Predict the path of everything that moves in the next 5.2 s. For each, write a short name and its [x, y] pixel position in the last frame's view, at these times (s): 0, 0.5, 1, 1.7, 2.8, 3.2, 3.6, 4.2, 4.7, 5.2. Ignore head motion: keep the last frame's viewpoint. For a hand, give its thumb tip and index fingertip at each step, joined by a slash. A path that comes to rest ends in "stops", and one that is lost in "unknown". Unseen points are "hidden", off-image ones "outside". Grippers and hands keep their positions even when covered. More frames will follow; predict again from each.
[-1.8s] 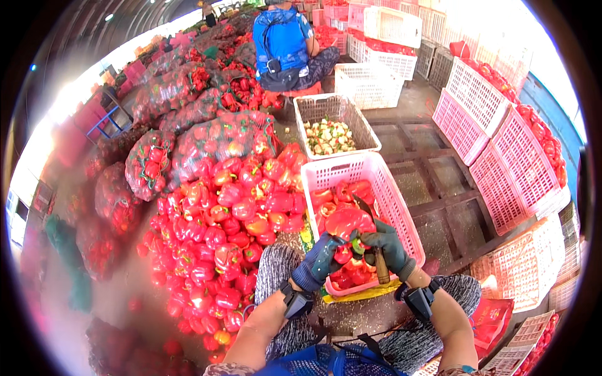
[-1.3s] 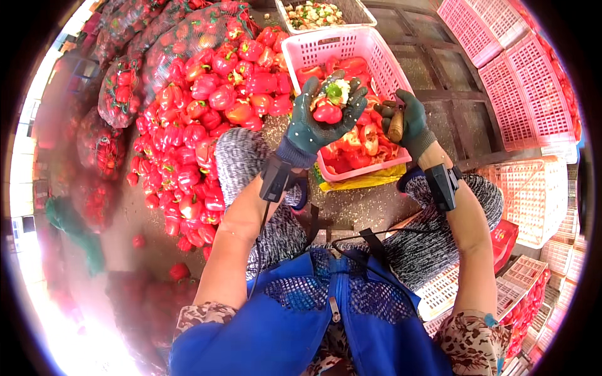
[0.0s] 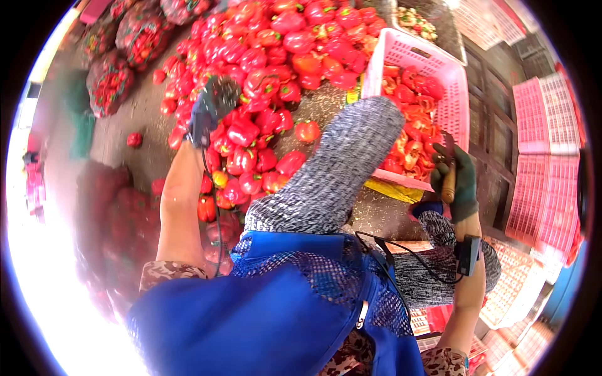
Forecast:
wooden-handled knife: [450, 171] [448, 141] [443, 155] [435, 130] [458, 138] [467, 146] [466, 160] [454, 138] [462, 166] [457, 143]
orange-red bell pepper: [307, 133] [307, 133] [315, 130] [300, 52] [442, 123] [446, 141] [449, 142] [435, 148] [438, 149] [440, 119]
left hand: [215, 88]/[226, 89] [303, 151]/[300, 138] [312, 142]/[308, 124] [300, 70]/[293, 46] [436, 114]/[434, 119] [440, 115]/[445, 135] [443, 157]/[454, 125] [436, 158]/[442, 148] [447, 155]/[453, 145] [426, 133]/[433, 91]
right hand: [458, 144]/[438, 144] [448, 121]/[434, 116] [442, 139]/[428, 137] [439, 108]/[421, 111] [452, 124]/[445, 116] [454, 135]/[449, 142] [460, 143]/[455, 153] [450, 154]/[455, 141] [464, 142]/[459, 144] [451, 124]/[445, 128]

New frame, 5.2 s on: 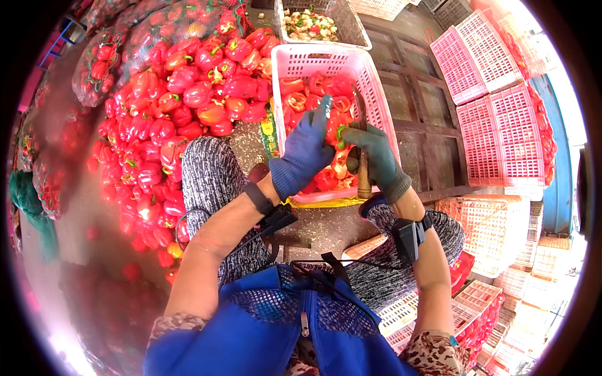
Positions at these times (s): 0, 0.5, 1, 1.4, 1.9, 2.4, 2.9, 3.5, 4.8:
wooden-handled knife: [363, 149] [362, 142] [316, 142] [364, 121] [368, 56] [357, 128] [408, 116] [408, 186] [377, 151]
orange-red bell pepper: [337, 132] [340, 140] [347, 125] [300, 116] [282, 117] [335, 135] [350, 158] [335, 148] hidden
pepper core with green stem: hidden hidden [325, 137] [354, 90] hidden hidden hidden hidden hidden
left hand: [332, 148]/[324, 103] [354, 140]/[348, 135] [339, 113]/[347, 115] [284, 97]/[310, 96] [264, 102]/[287, 91] [336, 120]/[344, 113] [329, 138]/[337, 132] [326, 133]/[333, 125] [231, 224]/[235, 209]
right hand: [349, 133]/[346, 138] [351, 148]/[353, 149] [318, 140]/[320, 134] [372, 80]/[364, 87] [378, 27]/[355, 34] [347, 139]/[353, 138] [388, 83]/[382, 88] [419, 148]/[408, 151] [372, 120]/[356, 126]

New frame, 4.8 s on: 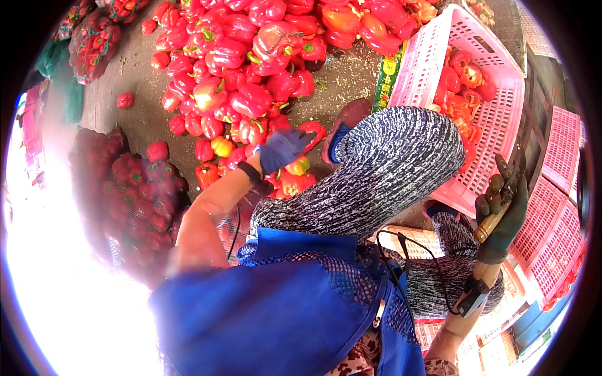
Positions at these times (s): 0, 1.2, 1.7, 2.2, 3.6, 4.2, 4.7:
wooden-handled knife: [505, 199] [507, 208] [516, 224] [513, 230] [506, 247] [514, 225] [504, 229]
left hand: [303, 148]/[315, 134] outside/[298, 8] unknown
right hand: [523, 175]/[502, 157] [529, 189]/[502, 167] [535, 214]/[515, 191] [526, 224]/[509, 206] [527, 224]/[518, 199] [534, 205]/[522, 187] [527, 198]/[517, 181]

